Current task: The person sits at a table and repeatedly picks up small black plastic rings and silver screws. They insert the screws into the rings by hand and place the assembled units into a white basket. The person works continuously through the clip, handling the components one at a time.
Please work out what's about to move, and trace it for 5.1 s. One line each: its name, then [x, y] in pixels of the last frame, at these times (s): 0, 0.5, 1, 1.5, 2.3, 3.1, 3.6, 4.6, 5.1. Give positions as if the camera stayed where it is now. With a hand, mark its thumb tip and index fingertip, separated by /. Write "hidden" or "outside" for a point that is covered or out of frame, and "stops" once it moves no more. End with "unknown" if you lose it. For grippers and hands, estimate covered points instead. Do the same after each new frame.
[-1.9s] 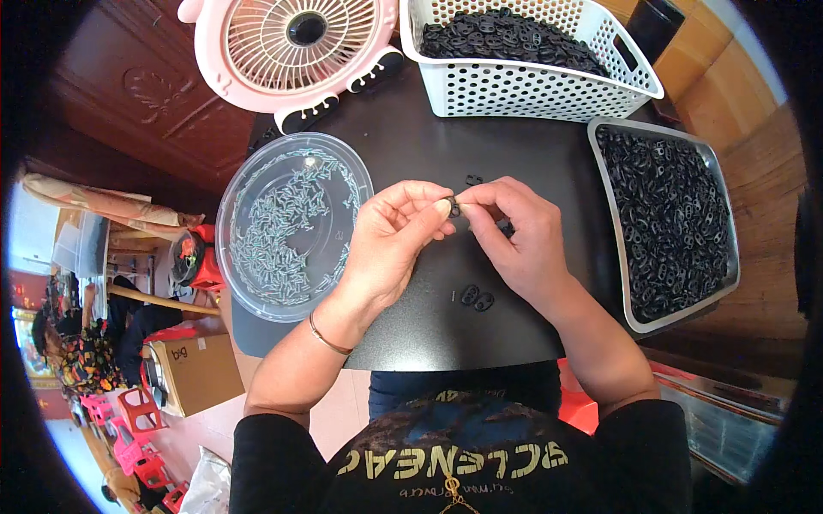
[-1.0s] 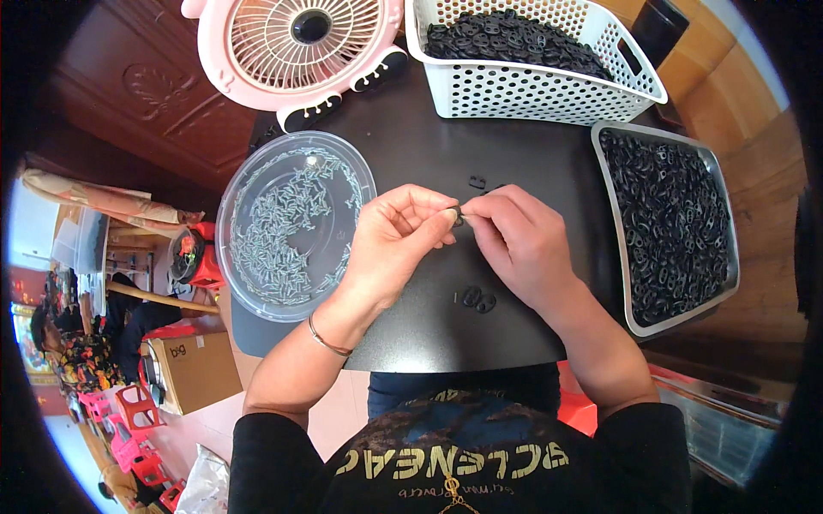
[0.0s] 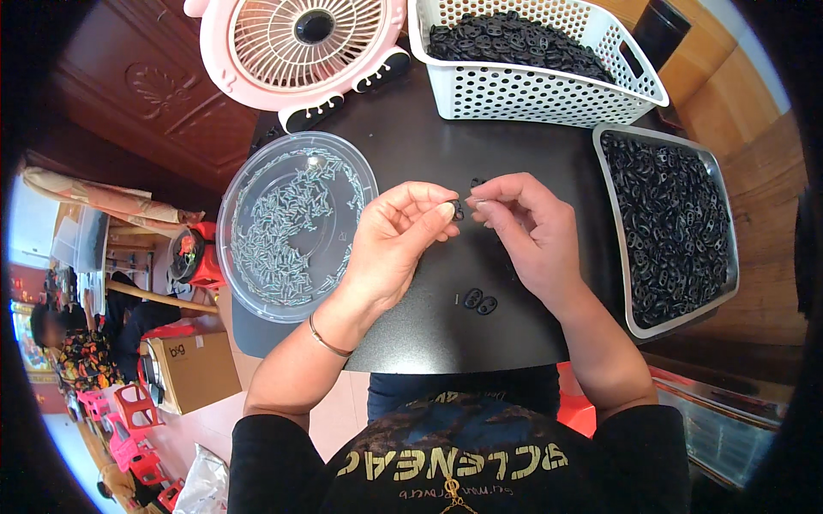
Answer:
right hand: [487, 204]/[480, 193] [479, 215]/[479, 204] [475, 217]/[477, 210] [483, 208]/[473, 198] [475, 214]/[475, 210] [479, 215]/[478, 203] [473, 214]/[472, 212] [476, 210]/[476, 207] [474, 214]/[459, 195]

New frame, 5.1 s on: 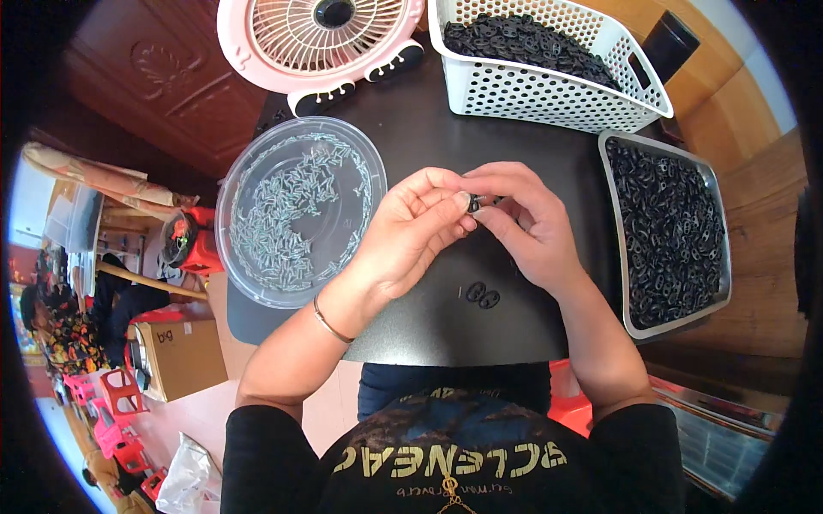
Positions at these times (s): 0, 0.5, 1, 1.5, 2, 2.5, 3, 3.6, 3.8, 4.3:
small black plastic buckle piece: [473, 202] [520, 172] [544, 164] [536, 159] [523, 172] [494, 194] [493, 195] stops
black oval plastic ring: [476, 292] [476, 292] [476, 292] [485, 277] [463, 253] [461, 195] [466, 194] [475, 197] stops
black oval plastic ring: [489, 298] [489, 298] [489, 298] [499, 284] stops
left hand: [460, 195]/[463, 187] [426, 185]/[422, 166] [437, 237]/[444, 217] [481, 290]/[489, 270] [465, 261]/[465, 245] [453, 195]/[453, 179] [455, 197]/[458, 178] [464, 205]/[464, 185] [468, 205]/[466, 183] [468, 211]/[468, 190]
right hand: [484, 207]/[471, 187] [527, 171]/[515, 162] [539, 163]/[529, 155] [544, 160]/[531, 140] [523, 179]/[515, 160] [498, 201]/[492, 185] [494, 208]/[493, 187] [492, 208]/[492, 190] [493, 208]/[494, 190] [491, 210]/[497, 197]

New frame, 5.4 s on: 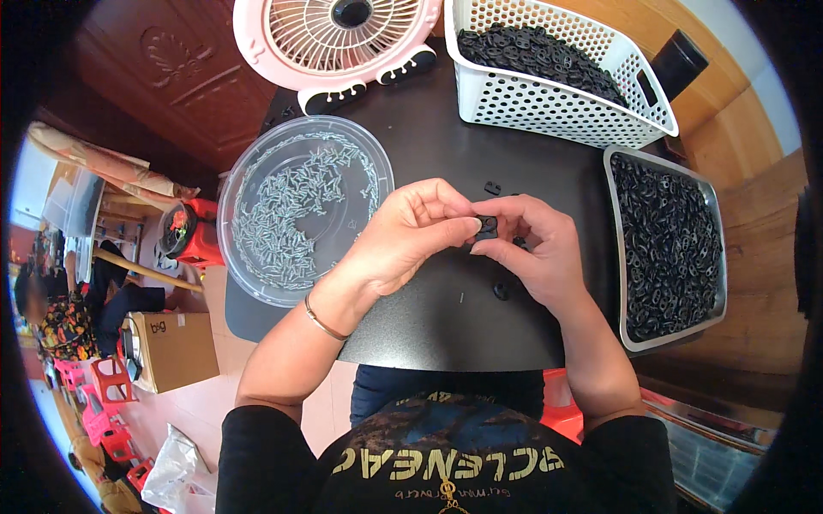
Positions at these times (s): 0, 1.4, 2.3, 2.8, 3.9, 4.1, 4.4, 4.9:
left hand: [472, 225]/[470, 215] [355, 165]/[355, 157] [331, 192]/[334, 175] [330, 198]/[336, 193] [485, 222]/[492, 207] [482, 226]/[490, 217] [484, 227]/[490, 218] [470, 218]/[470, 190]
right hand: [475, 250]/[477, 206] [558, 0]/outside [553, 129]/[549, 103] [535, 184]/[530, 171] [522, 267]/[519, 256] [514, 262]/[512, 247] [515, 249]/[512, 237] [508, 216]/[502, 197]

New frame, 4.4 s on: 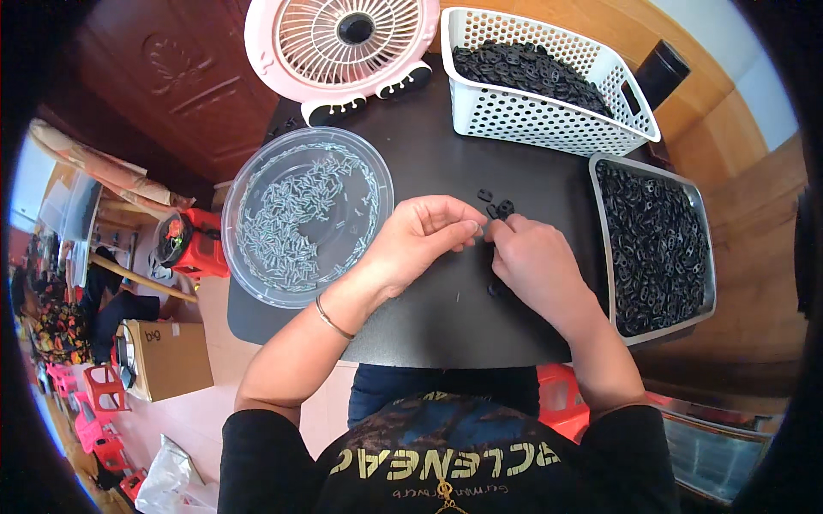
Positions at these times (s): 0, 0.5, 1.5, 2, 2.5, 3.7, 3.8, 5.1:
small black plastic buckle piece: hidden [487, 215] [481, 219] [479, 216] [476, 220] [541, 172] [541, 173] [494, 204]
small silver screw: [480, 231] [473, 217] [474, 219] [472, 215] [471, 216] [535, 172] [535, 172] [486, 200]
left hand: [476, 230]/[481, 223] [464, 223]/[463, 196] [467, 226]/[462, 195] [464, 211]/[465, 225] [463, 215]/[462, 224] [494, 246]/[519, 219] [497, 244]/[522, 218] [452, 230]/[462, 210]
right hand: [505, 252]/[503, 241] [498, 220]/[493, 202] [486, 222]/[486, 212] [493, 224]/[493, 213] [489, 226]/[486, 212] [549, 178]/[547, 166] [550, 179]/[548, 166] [502, 206]/[493, 191]

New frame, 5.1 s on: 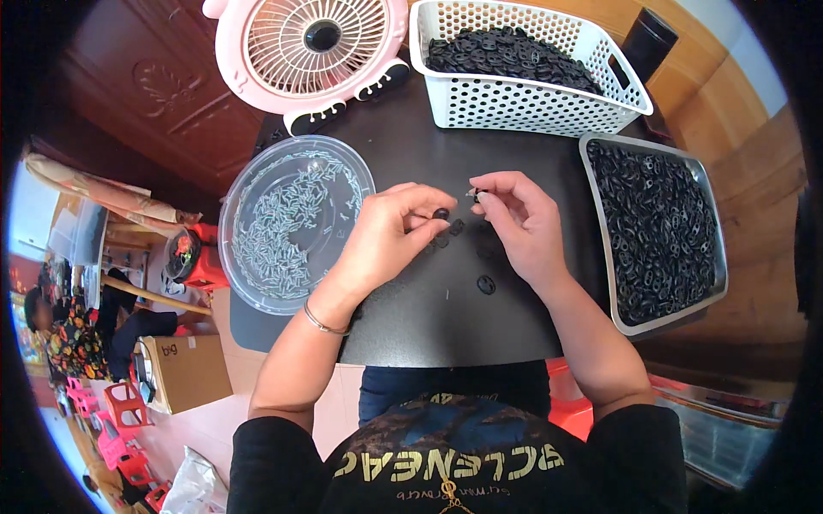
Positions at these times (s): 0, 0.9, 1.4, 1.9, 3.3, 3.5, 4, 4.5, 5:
small black plastic buckle piece: [478, 195] [472, 207] [469, 210] [469, 210] [467, 210] [466, 212] [455, 211] [463, 227] [463, 224]
black oval plastic ring: [441, 216] [459, 208] [446, 203] [455, 204] [460, 210] [460, 210] [454, 210] [463, 227] [463, 224]
left hand: [439, 226]/[447, 205] [445, 210]/[448, 196] [444, 212]/[442, 184] [447, 208]/[454, 186] [452, 222]/[460, 197] [452, 222]/[461, 198] [443, 209]/[452, 190] [449, 218]/[449, 191] [447, 220]/[447, 187]
right hand: [487, 197]/[477, 183] [476, 214]/[470, 198] [475, 215]/[469, 200] [474, 215]/[472, 201] [474, 218]/[476, 206] [473, 218]/[476, 206] [460, 225]/[464, 193] [454, 248]/[452, 215] [455, 242]/[451, 212]

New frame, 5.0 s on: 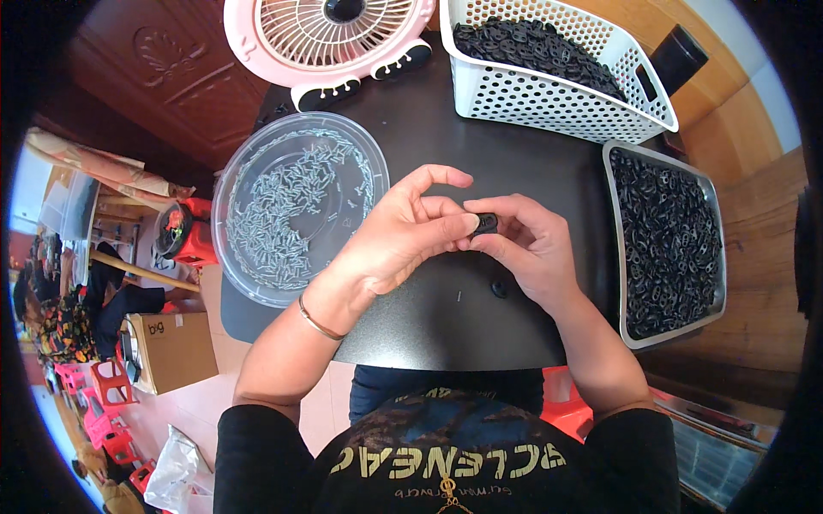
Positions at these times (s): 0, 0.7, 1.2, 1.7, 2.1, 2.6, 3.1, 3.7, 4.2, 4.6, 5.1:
small black plastic buckle piece: [485, 224] [489, 224] [489, 225] [564, 6] hidden hidden hidden hidden hidden hidden hidden
black oval plastic ring: [485, 224] [489, 224] [489, 225] [564, 6] hidden hidden hidden hidden hidden hidden hidden
small black plastic buckle piece: hidden hidden hidden [526, 278] [526, 278] [526, 271] [526, 265] [491, 214] [491, 214] [489, 217] [496, 212]
left hand: [469, 218]/[468, 182] [472, 220]/[473, 181] [472, 222]/[472, 183] [335, 167]/[343, 149] [322, 191]/[332, 182] [333, 186]/[330, 180] [477, 225]/[471, 218] [471, 215]/[473, 189] [468, 219]/[470, 186] [470, 220]/[469, 187] [472, 214]/[473, 194]
right hand: [474, 242]/[473, 210] [476, 247]/[476, 204] [481, 240]/[479, 208] [566, 29]/[575, 16] [584, 131]/[590, 93] [541, 251]/[541, 238] [531, 266]/[535, 254] [500, 218]/[494, 201] [496, 220]/[495, 204] [495, 222]/[494, 210] [503, 216]/[501, 206]

